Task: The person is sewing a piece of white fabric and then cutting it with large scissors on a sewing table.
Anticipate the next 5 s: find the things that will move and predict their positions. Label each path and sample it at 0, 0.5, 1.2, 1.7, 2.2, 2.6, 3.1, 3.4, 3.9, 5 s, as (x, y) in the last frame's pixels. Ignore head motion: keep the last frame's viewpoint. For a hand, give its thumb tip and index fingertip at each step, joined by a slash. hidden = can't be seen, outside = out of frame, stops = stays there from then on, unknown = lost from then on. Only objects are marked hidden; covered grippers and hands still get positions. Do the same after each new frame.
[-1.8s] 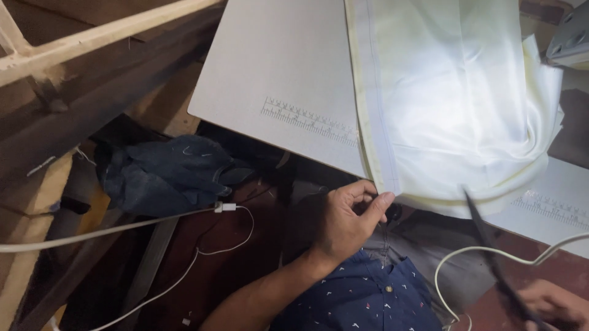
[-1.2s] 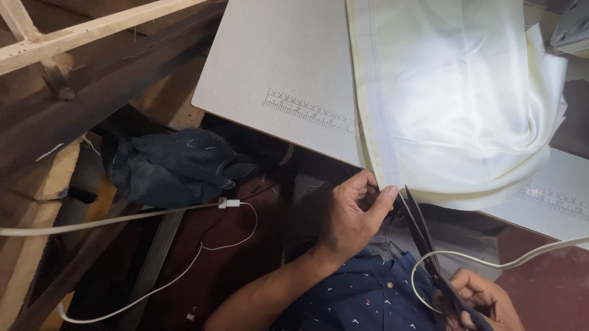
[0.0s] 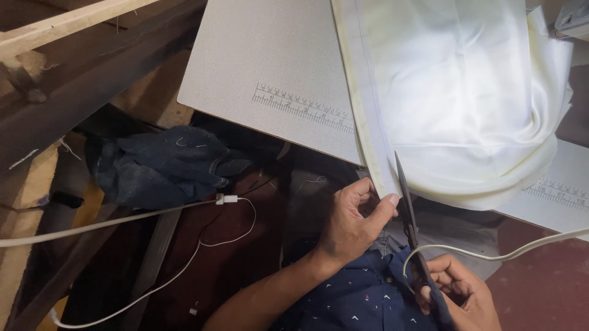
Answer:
large scissors with blue handles: (412, 234) (408, 227) (406, 225) (405, 218) (395, 187) (393, 179) (388, 169) (386, 166) (380, 145) (369, 123)
large white fabric piece: (460, 103) (456, 102) (448, 101) (447, 94) (443, 85) (438, 83) (431, 78) (433, 79) (429, 77) (428, 68)
narrow white fabric strip: (364, 101) (360, 104) (353, 111) (345, 103) (348, 97) (345, 103) (343, 100) (345, 100) (336, 86) (332, 93)
left hand: (396, 197)/(395, 205) (393, 192)/(398, 201) (383, 188)/(374, 205) (363, 168)/(339, 192) (359, 137)/(337, 71) (359, 143)/(334, 75) (361, 150)/(336, 79) (363, 147)/(338, 81) (349, 115)/(325, 50) (335, 87)/(307, 25)
right hand: (422, 287)/(420, 280) (415, 279)/(413, 270) (413, 274)/(410, 264) (412, 264)/(412, 256) (401, 237)/(401, 235) (401, 227)/(401, 230) (398, 217)/(397, 219) (398, 215)/(395, 217) (388, 197)/(387, 197) (384, 166)/(385, 171)

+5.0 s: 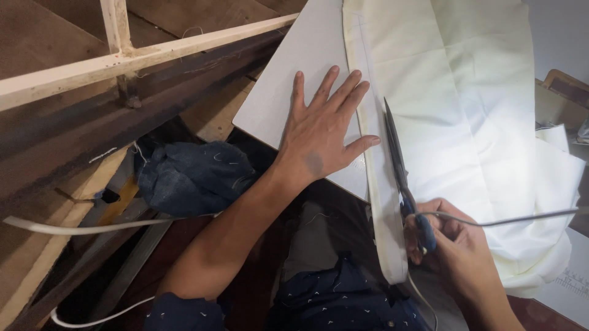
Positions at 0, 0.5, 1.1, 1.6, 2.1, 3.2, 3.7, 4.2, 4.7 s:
large scissors with blue handles: (404, 177) (401, 162) (400, 161) (397, 148) (395, 141) (385, 102) (383, 96) (381, 87) (404, 113)
large white fabric piece: (469, 143) (469, 140) (467, 139) (469, 134) (470, 129) (472, 115) (472, 113) (473, 109) (476, 106)
narrow white fabric strip: (375, 143) (373, 131) (374, 125) (374, 121) (373, 123) (367, 118) (365, 116) (366, 117) (362, 122)
left hand: (380, 138)/(365, 81) (379, 138)/(367, 81) (379, 138)/(368, 79) (381, 138)/(369, 78) (365, 77)/(359, 35) (366, 78)/(359, 32) (366, 78)/(358, 32) (366, 79)/(358, 33) (355, 101)/(352, 67)
right hand: (413, 218)/(412, 222) (407, 198)/(406, 205) (404, 201)/(406, 207) (401, 185)/(403, 190) (402, 171)/(400, 182) (388, 132)/(389, 142) (385, 121)/(386, 131) (384, 114)/(383, 122) (432, 142)/(424, 151)

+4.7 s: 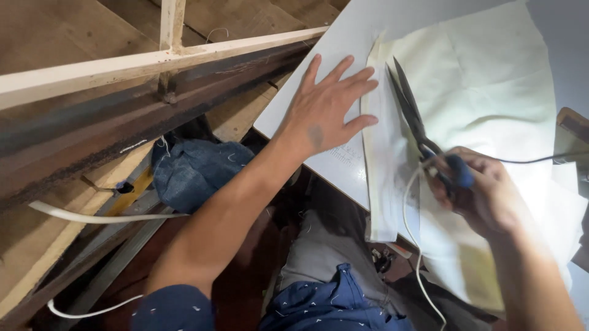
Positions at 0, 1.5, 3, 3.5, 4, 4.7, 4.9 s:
large scissors with blue handles: (421, 133) (425, 145) (547, 289) (583, 277) outside outside outside
large white fabric piece: (488, 133) (479, 135) (484, 157) (484, 157) (495, 153) (469, 139) (470, 141)
narrow white fabric strip: (379, 138) (347, 158) (419, 132) (425, 137) (443, 135) outside outside
left hand: (375, 117)/(374, 84) (354, 152)/(371, 112) (425, 31)/outside (436, 76)/(451, 62) (445, 64)/(448, 69) (472, 226)/(485, 203) (458, 180)/(472, 140)
right hand: (446, 164)/(438, 172) (455, 184)/(445, 171) outside/(559, 324) unknown

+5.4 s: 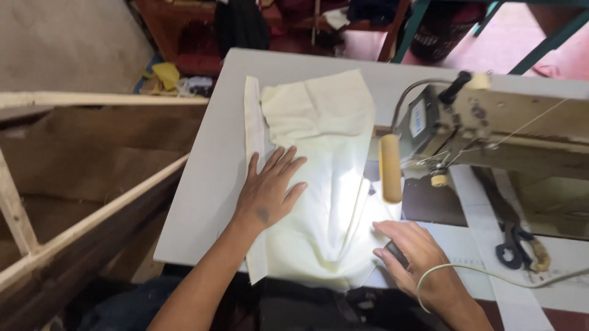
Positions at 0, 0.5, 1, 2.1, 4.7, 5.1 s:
large scissors with blue handles: (504, 214) (504, 214) hidden hidden (425, 252) (453, 237)
narrow white fabric strip: (256, 161) (259, 157) (230, 186) (226, 176) (279, 245) (279, 244)
white pointed collar pattern piece: (492, 248) (492, 248) hidden hidden (372, 259) (376, 236)
left hand: (303, 184)/(303, 161) (281, 178)/(282, 155) (246, 224)/(242, 200) (253, 188)/(244, 186) (290, 219)/(297, 219) (286, 217)/(296, 221)
right hand: (376, 253)/(377, 227) (375, 257)/(373, 230) (330, 246)/(326, 221) (300, 252)/(295, 226) (457, 302)/(438, 262) (483, 295)/(474, 251)

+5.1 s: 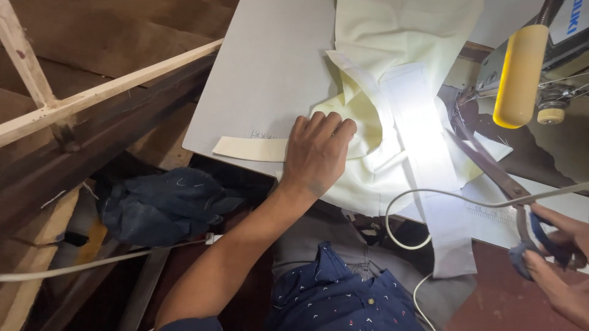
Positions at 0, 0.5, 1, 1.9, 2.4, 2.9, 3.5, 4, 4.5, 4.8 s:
large scissors with blue handles: (509, 188) (431, 185) (419, 181) hidden hidden (563, 176) stops
narrow white fabric strip: (364, 143) (375, 134) (361, 128) (364, 116) (337, 55) (584, 162) outside outside hidden outside
white pointed collar pattern piece: (431, 170) (440, 161) (440, 161) (440, 161) (440, 161) (462, 209) (473, 221) (517, 298) (534, 245) (571, 255)
left hand: (331, 130)/(343, 136) (344, 125)/(346, 136) (348, 124)/(348, 135) (365, 141)/(362, 127) (328, 89)/(312, 47) (438, 165)/(427, 132) (441, 173)/(434, 128) (444, 222)/(420, 171) (484, 258)/(478, 225) (557, 226)/(548, 191)
right hand: (530, 252)/(538, 207) (464, 240)/(453, 196) (447, 228)/(438, 191) unknown

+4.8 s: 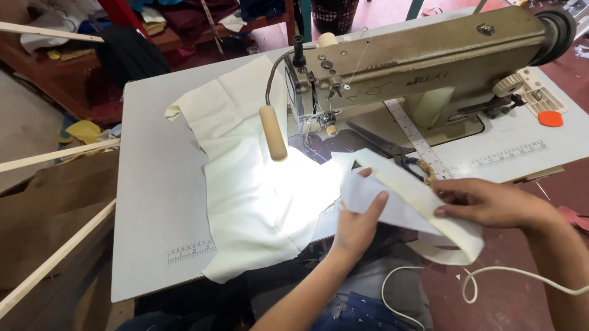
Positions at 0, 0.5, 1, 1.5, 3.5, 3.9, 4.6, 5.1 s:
large white fabric piece: (250, 170) (250, 170) (251, 166) (232, 180) (236, 182) (223, 182) (228, 180) (218, 184)
narrow white fabric strip: (419, 198) (420, 161) (321, 182) stops
white pointed collar pattern piece: (391, 207) (390, 124) (360, 125) stops
left hand: (383, 192)/(372, 172) (379, 181)/(364, 156) (255, 195)/(240, 176) (236, 218)/(210, 205) (224, 174)/(225, 175) (306, 266)/(307, 264) (251, 186)/(244, 165) (234, 192)/(213, 171)
right hand: (434, 211)/(434, 212) (411, 125)/(412, 110) (357, 160)/(349, 137) (319, 226)/(327, 216) (453, 233)/(443, 224) (308, 181)/(301, 168) (311, 202)/(303, 175) (301, 247)/(283, 228)

